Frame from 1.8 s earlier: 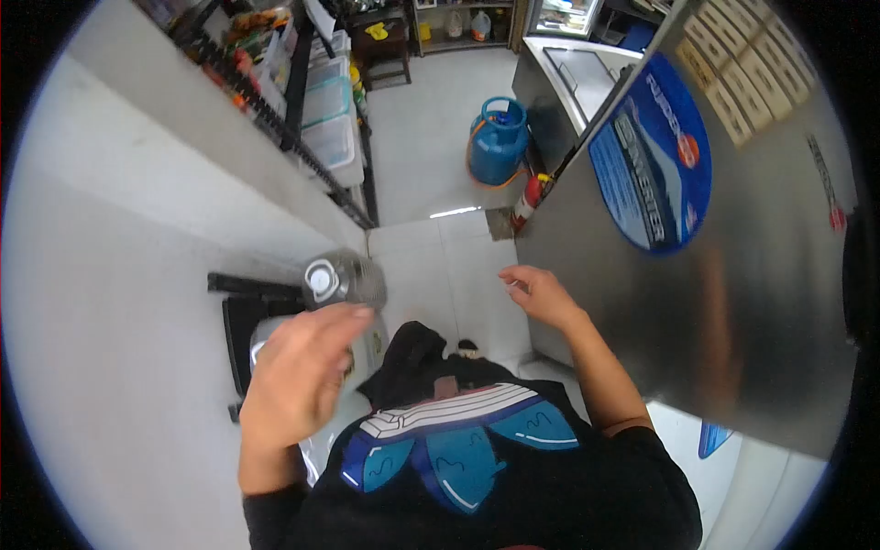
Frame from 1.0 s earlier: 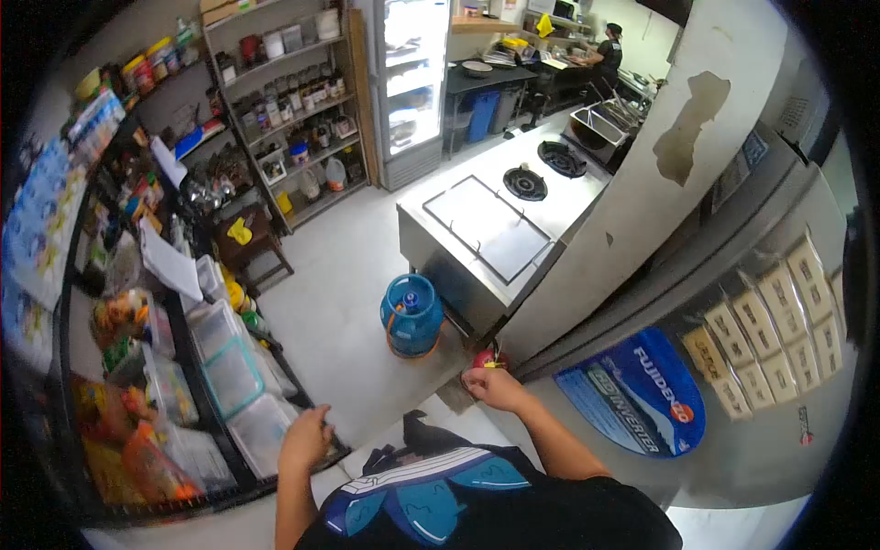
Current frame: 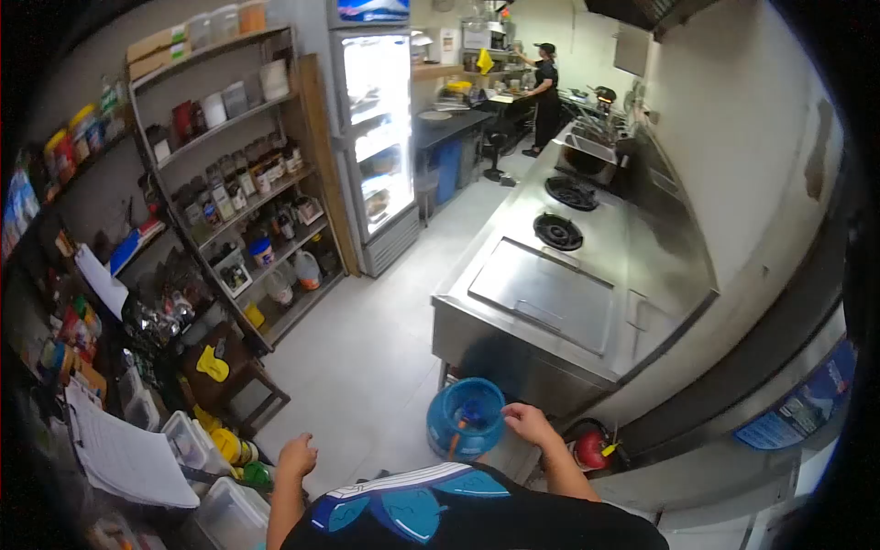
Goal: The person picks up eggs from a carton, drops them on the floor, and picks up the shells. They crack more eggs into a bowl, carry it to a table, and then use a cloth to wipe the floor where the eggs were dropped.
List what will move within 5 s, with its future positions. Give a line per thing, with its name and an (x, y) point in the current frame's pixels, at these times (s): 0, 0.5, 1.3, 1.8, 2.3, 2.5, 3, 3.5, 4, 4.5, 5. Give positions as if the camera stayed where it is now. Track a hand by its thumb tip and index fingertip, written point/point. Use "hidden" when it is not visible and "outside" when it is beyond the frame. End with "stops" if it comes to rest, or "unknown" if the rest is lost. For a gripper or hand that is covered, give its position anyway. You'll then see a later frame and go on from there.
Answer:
left hand: (318, 453)/(312, 441) (277, 384)/(277, 374) (271, 326)/(269, 330) (339, 221)/(340, 222) (394, 194)/(395, 197) (403, 185)/(405, 187) (445, 151)/(447, 153) (470, 140)/(470, 142) (469, 136)/(469, 139) (497, 121)/(497, 123) (509, 128)/(510, 130)
right hand: (504, 421)/(502, 412) (397, 337)/(393, 331) (410, 210)/(410, 208) (414, 181)/(418, 180) (466, 154)/(468, 155) (477, 148)/(479, 149) (495, 130)/(497, 130) (519, 126)/(520, 126) (524, 114)/(524, 113) (536, 114)/(537, 114) (547, 114)/(547, 114)

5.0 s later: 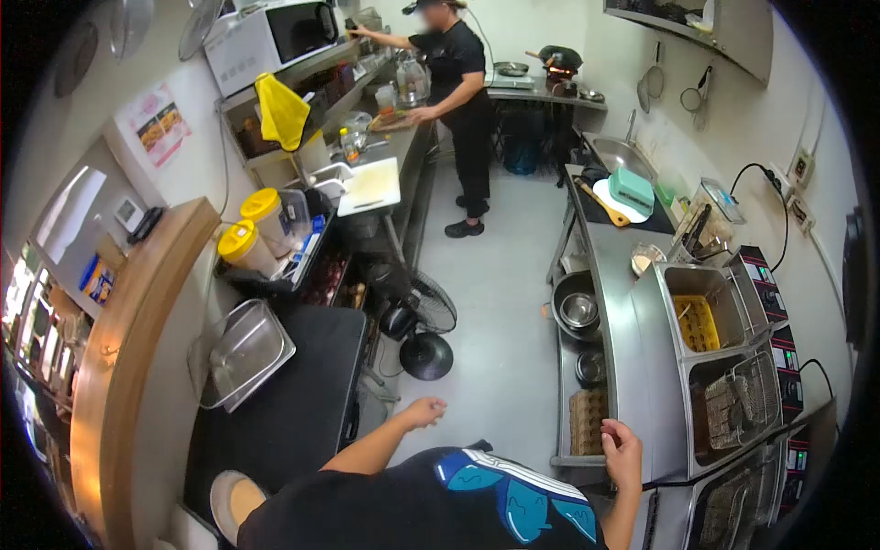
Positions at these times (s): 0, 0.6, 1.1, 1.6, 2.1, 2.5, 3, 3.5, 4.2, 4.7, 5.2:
left hand: (443, 413)/(445, 407) (448, 352)/(451, 348) (463, 324)/(467, 325) (459, 332)/(461, 337) (515, 327)/(519, 331) (526, 293)/(555, 299) (517, 310)/(535, 319) (585, 314)/(590, 297) (607, 329)/(610, 318) stops
right hand: (606, 437)/(607, 425) (595, 389)/(596, 378) (565, 395)/(570, 386) (575, 385)/(582, 376) (570, 366)/(577, 353) (508, 296)/(507, 285) (522, 328)/(525, 321) (543, 427)/(551, 406) (578, 403)/(583, 397) (611, 436)/(621, 442) (614, 440)/(615, 453)

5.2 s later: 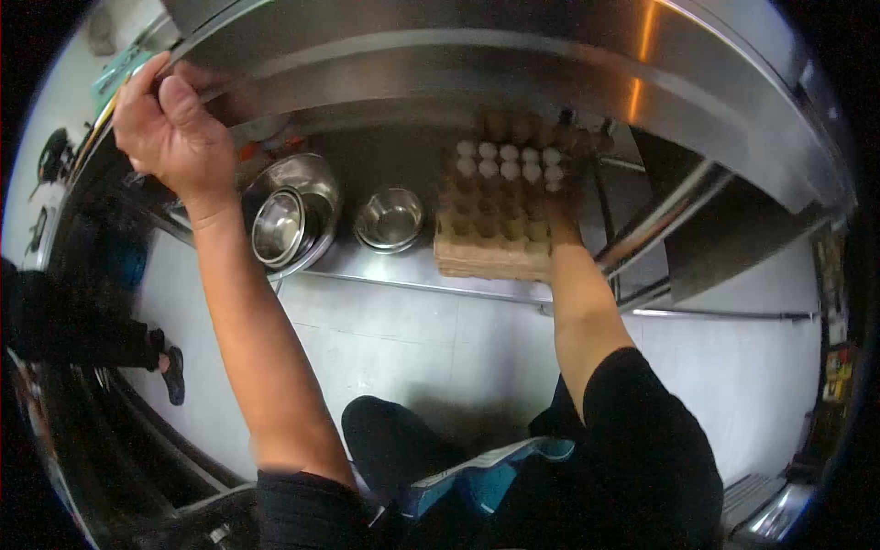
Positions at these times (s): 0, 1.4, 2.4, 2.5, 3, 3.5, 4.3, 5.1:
white egg: (553, 186) (431, 339) (441, 343) (440, 344) (438, 345) (440, 346) (448, 356) (417, 397)
white egg: (554, 173) (554, 173) (437, 301) (439, 307) (439, 311) (442, 311) (458, 310) (446, 340)
left hand: (184, 71)/(179, 52) (421, 310)/(431, 310) (413, 303)/(450, 301) (413, 304)/(452, 303) (414, 309)/(447, 310) (418, 309)/(448, 313) (432, 313)/(459, 314) (396, 349)/(434, 359)
right hand: (546, 189)/(567, 191) (536, 172)/(553, 166) (444, 314)/(431, 291) (447, 321)/(433, 299) (520, 170)/(530, 157) (529, 164)/(537, 150) (512, 164)/(516, 148) (507, 173)/(503, 160)

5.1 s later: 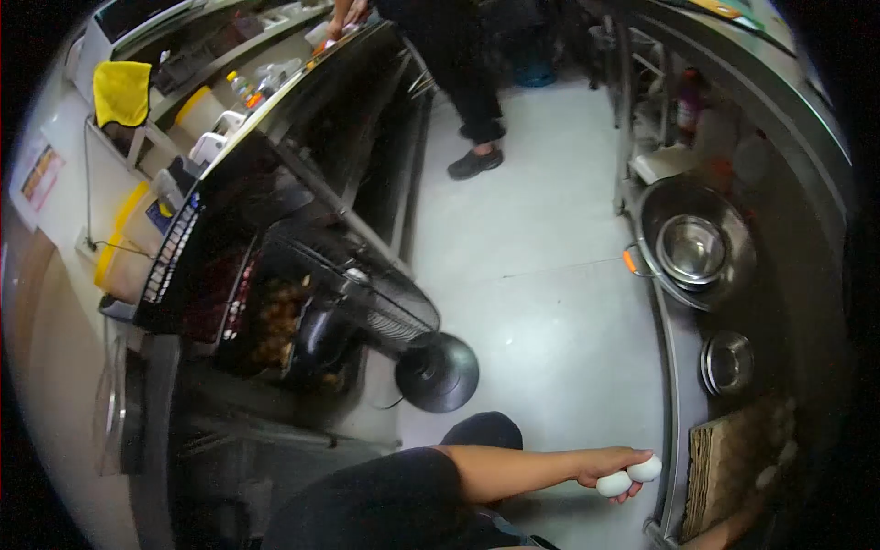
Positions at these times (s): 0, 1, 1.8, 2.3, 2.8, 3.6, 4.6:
white egg: (613, 483) (490, 454) (445, 514) (459, 513) (454, 531) outside hidden
white egg: (643, 469) (448, 413) (448, 413) (448, 413) (448, 413) (448, 413) hidden
white egg: hidden (596, 513) hidden hidden (552, 518) hidden hidden
white egg: (782, 491) (782, 491) (782, 491) (552, 516) (561, 500) (634, 479) hidden
left hand: (650, 447)/(642, 480) (494, 447)/(499, 455) (459, 505)/(461, 507) (477, 508)/(477, 510) (474, 529)/(476, 530) (428, 549)/outside unknown
right hand: (775, 465)/(783, 455) (596, 498)/(593, 493) (542, 527)/(556, 511) (548, 520)/(561, 508) (568, 495)/(556, 484) unknown

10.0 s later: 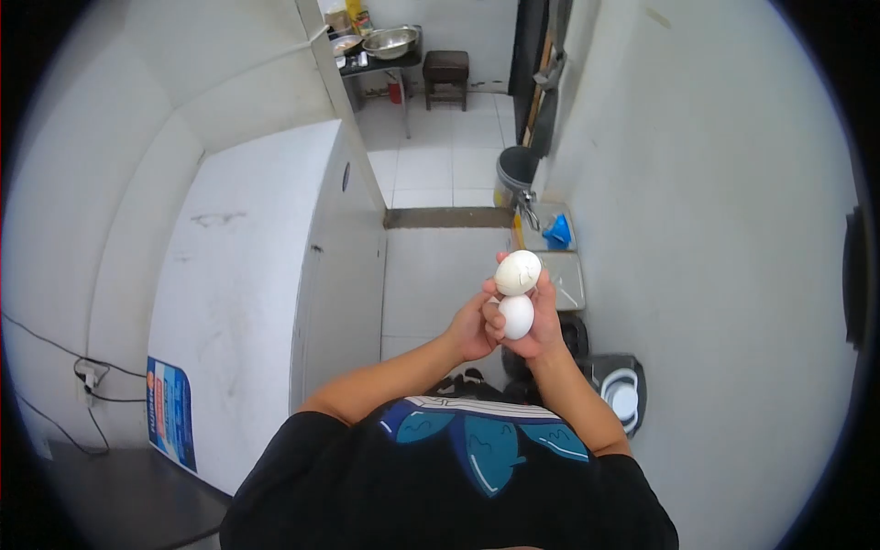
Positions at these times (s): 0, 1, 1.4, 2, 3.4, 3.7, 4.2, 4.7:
white egg: hidden (442, 23) hidden hidden (334, 44) stops
white egg: (514, 316) (473, 32) (438, 11) (382, 15) (340, 49) stops
white egg: (517, 272) (475, 19) (441, 4) (386, 9) (374, 21) stops
left hand: (489, 291)/(508, 297) (458, 30)/(456, 22) (438, 12)/(432, 5) (384, 15)/(380, 15) (357, 23)/(357, 22) (372, 22)/(371, 20) stops
right hand: (548, 269)/(501, 256) (485, 15)/(471, 16) (448, 1)/(438, 3) (390, 6)/(382, 10) (374, 21)/(376, 21) stops

